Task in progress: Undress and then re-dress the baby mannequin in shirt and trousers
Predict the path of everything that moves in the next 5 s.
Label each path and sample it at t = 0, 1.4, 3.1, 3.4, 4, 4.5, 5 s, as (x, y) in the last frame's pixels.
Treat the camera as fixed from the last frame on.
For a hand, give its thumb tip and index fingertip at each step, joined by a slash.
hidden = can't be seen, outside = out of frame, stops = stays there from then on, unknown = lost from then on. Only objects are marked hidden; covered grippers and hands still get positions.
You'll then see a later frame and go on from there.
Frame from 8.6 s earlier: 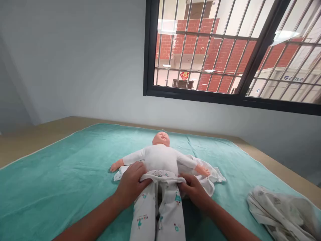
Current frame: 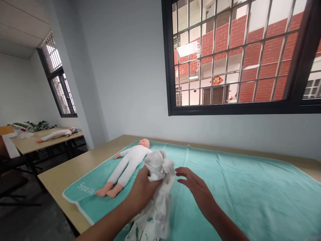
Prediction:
white trousers with teal print: (143, 224) outside hidden hidden hidden hidden hidden
white shirt with teal print: (160, 177) outside hidden hidden hidden hidden hidden
white shirt with grey-green print: hidden hidden outside outside outside outside (194, 143)
left hand: (164, 173)/(163, 170) outside unknown

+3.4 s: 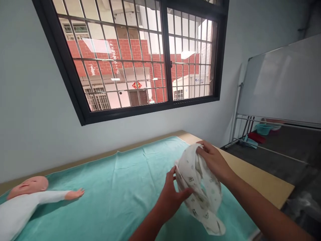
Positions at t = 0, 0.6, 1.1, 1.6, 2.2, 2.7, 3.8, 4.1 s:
white shirt with grey-green print: (198, 181) (203, 161) (182, 148) (86, 160) (86, 196) (79, 176) outside (97, 222)
left hand: (188, 188)/(177, 169) (184, 142)/(189, 146) (139, 113)/(141, 121) (91, 108)/(100, 117) (59, 145)/(56, 126) (51, 183)/(47, 170) outside (27, 213)/(32, 231)
right hand: (198, 149)/(193, 148) (215, 122)/(209, 122) (218, 131)/(211, 132) (97, 186)/(96, 154) (71, 123)/(60, 124) (79, 104)/(80, 105) (132, 222)/(131, 216) (129, 179)/(130, 182)

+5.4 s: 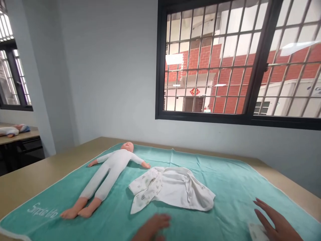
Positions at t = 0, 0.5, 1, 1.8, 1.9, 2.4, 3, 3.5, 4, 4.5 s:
white shirt with grey-green print: (171, 189) (171, 189) (171, 189) (168, 189) (167, 191) (167, 190) (169, 192) (168, 193) (169, 188) (176, 196)

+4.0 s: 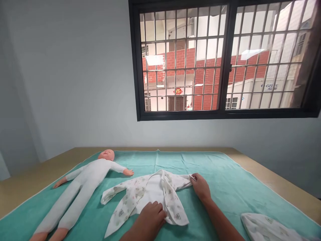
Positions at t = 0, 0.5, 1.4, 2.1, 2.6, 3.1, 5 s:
baby mannequin: (93, 174) (93, 174) (93, 174) (93, 174) (93, 174) (97, 174) (167, 192)
white shirt with grey-green print: (153, 194) (161, 200) (162, 201) (155, 195) (155, 195) (155, 195) (142, 213)
left hand: (163, 223)/(164, 220) (179, 217)/(180, 216) (153, 194)/(154, 191) (114, 216)/(117, 213) (74, 177)/(76, 180) (89, 174)/(92, 173) (141, 187)/(143, 191)
right hand: (192, 178)/(192, 178) (207, 176)/(205, 172) (177, 190)/(171, 184) (176, 188)/(171, 187) (109, 166)/(107, 171) (107, 164)/(106, 164) (140, 177)/(138, 176)

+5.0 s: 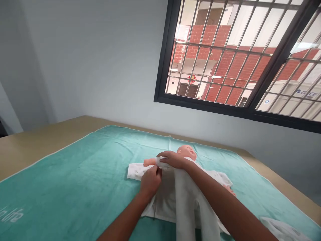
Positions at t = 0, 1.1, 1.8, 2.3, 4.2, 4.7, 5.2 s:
baby mannequin: (188, 181) (191, 180) (185, 184) (185, 181) (191, 186) (176, 187) (180, 186)
white shirt with grey-green print: (163, 194) (167, 189) (181, 200) (181, 200) (243, 207) (206, 203) (230, 225)
left hand: (160, 170)/(161, 173) (176, 159)/(177, 161) (193, 191)/(197, 174) (191, 174)/(193, 170) (203, 169)/(199, 167) (182, 163)/(180, 159) (177, 181)/(188, 184)
right hand: (162, 160)/(158, 159) (203, 179)/(207, 175) (192, 186)/(195, 174) (197, 187)/(191, 173) (202, 174)/(194, 159) (189, 201)/(191, 184) outside/(221, 240)

